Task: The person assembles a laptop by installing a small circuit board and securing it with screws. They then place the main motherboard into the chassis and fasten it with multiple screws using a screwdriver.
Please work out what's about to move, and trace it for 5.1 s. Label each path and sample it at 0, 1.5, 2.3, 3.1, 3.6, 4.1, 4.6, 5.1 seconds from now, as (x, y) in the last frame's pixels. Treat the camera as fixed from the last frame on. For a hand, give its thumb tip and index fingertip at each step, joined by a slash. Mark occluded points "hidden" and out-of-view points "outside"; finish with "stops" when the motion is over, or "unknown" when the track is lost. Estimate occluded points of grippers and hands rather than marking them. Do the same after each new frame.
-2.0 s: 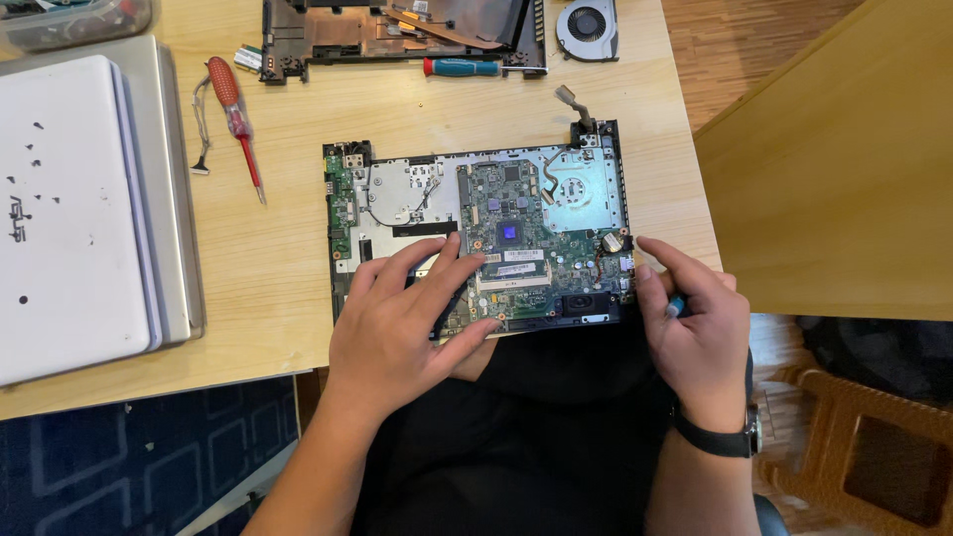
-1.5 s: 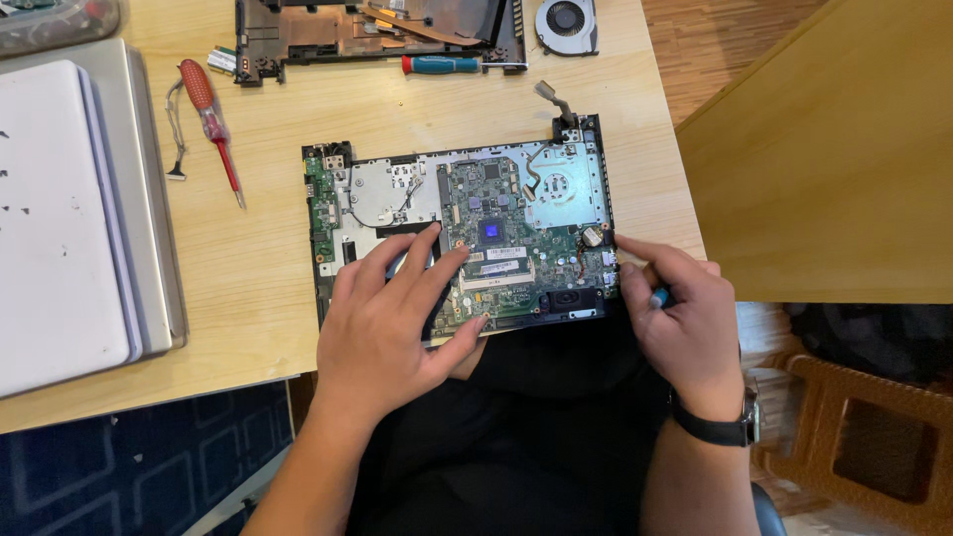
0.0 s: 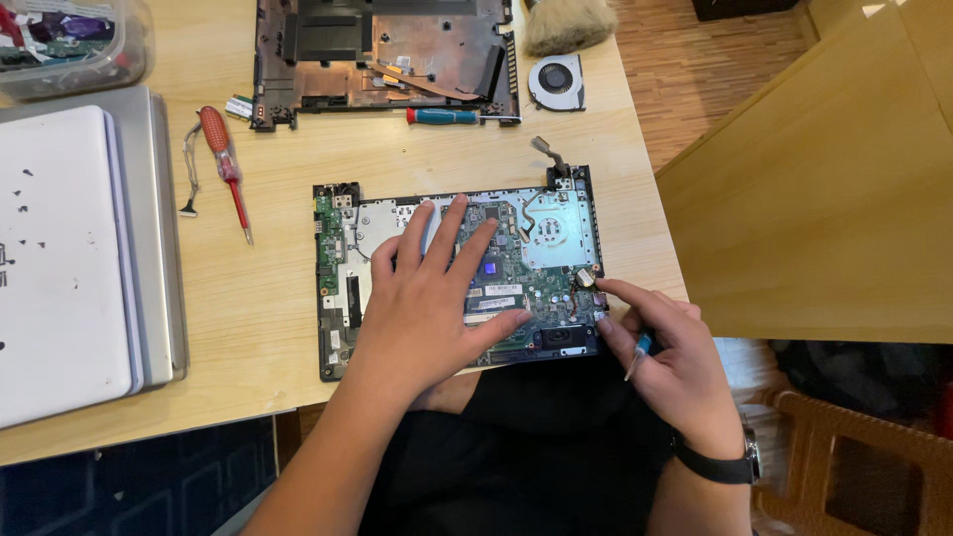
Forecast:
teal precision screwdriver with red cap: (642, 347) (644, 333) (647, 340) (649, 344) (648, 346) (652, 348) (663, 337) (659, 335)
left hand: (526, 314)/(493, 219) (526, 352)/(510, 250) (232, 360)/(250, 348) (430, 328)/(416, 300) (428, 316)/(419, 310) (199, 342)/(182, 316) outside outside
right hand: (600, 326)/(594, 289) (599, 320)/(605, 268) (602, 319)/(597, 278) (598, 325)/(598, 294) (593, 330)/(597, 293) (599, 326)/(601, 290) (611, 308)/(612, 280) (612, 305)/(618, 278)

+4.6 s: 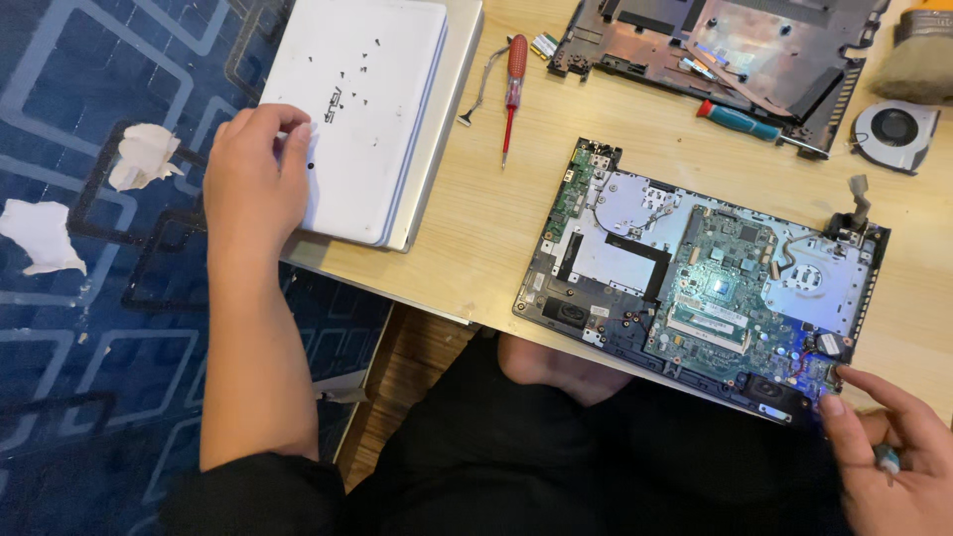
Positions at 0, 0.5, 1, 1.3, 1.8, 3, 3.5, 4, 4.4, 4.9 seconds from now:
teal precision screwdriver with red cap: (888, 460) (893, 456) (756, 434) (700, 402) (685, 427) (743, 399) (765, 379) (779, 317) (774, 313) (772, 300)
small dark screw: hidden (337, 92) (423, 180) (483, 242) (602, 364) (653, 365) (658, 344) (692, 281) stops
left hand: (298, 132)/(306, 129) (323, 89)/(318, 101) (604, 342)/(600, 323) (614, 346)/(597, 311) (608, 386)/(591, 329) (666, 384)/(653, 349) (675, 384)/(660, 319) (680, 379)/(683, 293) (680, 372)/(679, 294) (683, 370)/(681, 290)
right hand: (830, 396)/(846, 369) (842, 394)/(863, 370) (734, 446)/(772, 420) (686, 434)/(714, 387) (684, 437)/(697, 422) (771, 413)/(753, 395) (807, 391)/(786, 381) (789, 311)/(795, 317) (780, 306)/(782, 313) (740, 292)/(789, 273)

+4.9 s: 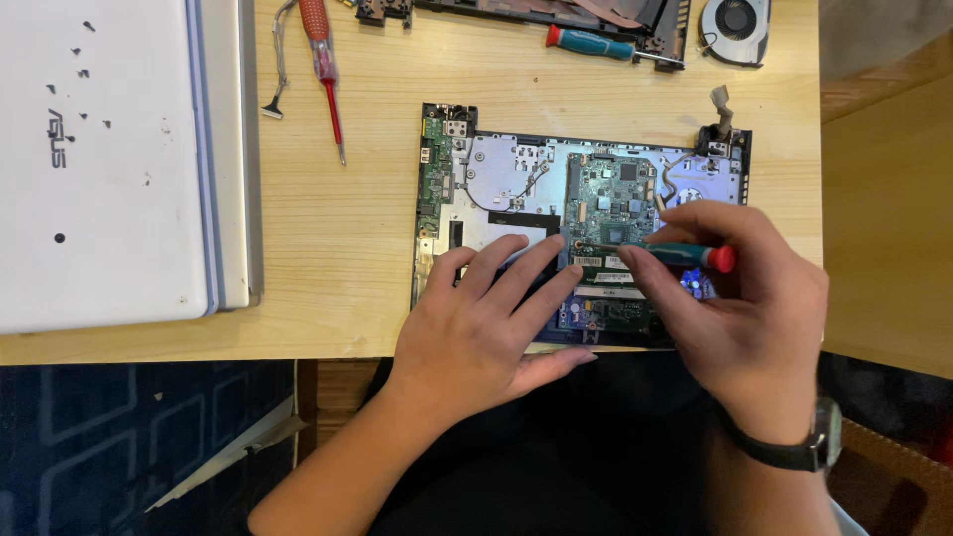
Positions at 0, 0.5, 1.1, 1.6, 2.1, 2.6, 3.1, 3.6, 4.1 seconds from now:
right hand: (631, 251)/(673, 220) (609, 257)/(635, 267) (615, 256)/(628, 254) (611, 264)/(585, 231) (587, 230)/(628, 221) (593, 256)/(611, 245) (590, 262)/(603, 236) (618, 265)/(599, 270) (603, 237)/(637, 244)

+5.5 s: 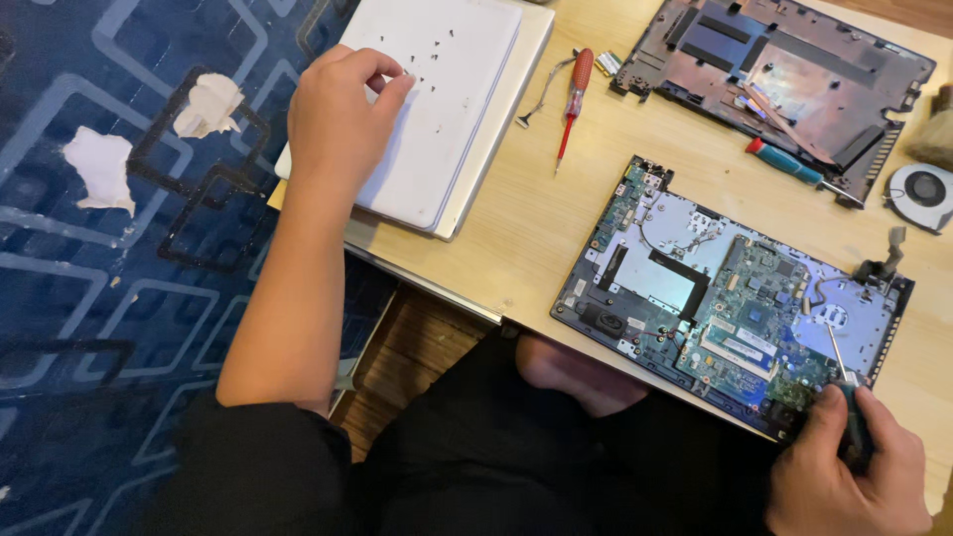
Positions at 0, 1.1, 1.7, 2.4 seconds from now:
teal precision screwdriver with red cap: (849, 390) (689, 470) (699, 469) (708, 465)
small dark screw: (410, 76) (635, 395) (660, 419) (658, 406)
left hand: (405, 79)/(398, 87) (637, 385)/(635, 393) (660, 413)/(655, 412) (673, 463)/(681, 389)
right hand: (839, 381)/(863, 391) (683, 481)/(697, 468) (687, 483)/(700, 475) (696, 475)/(716, 468)

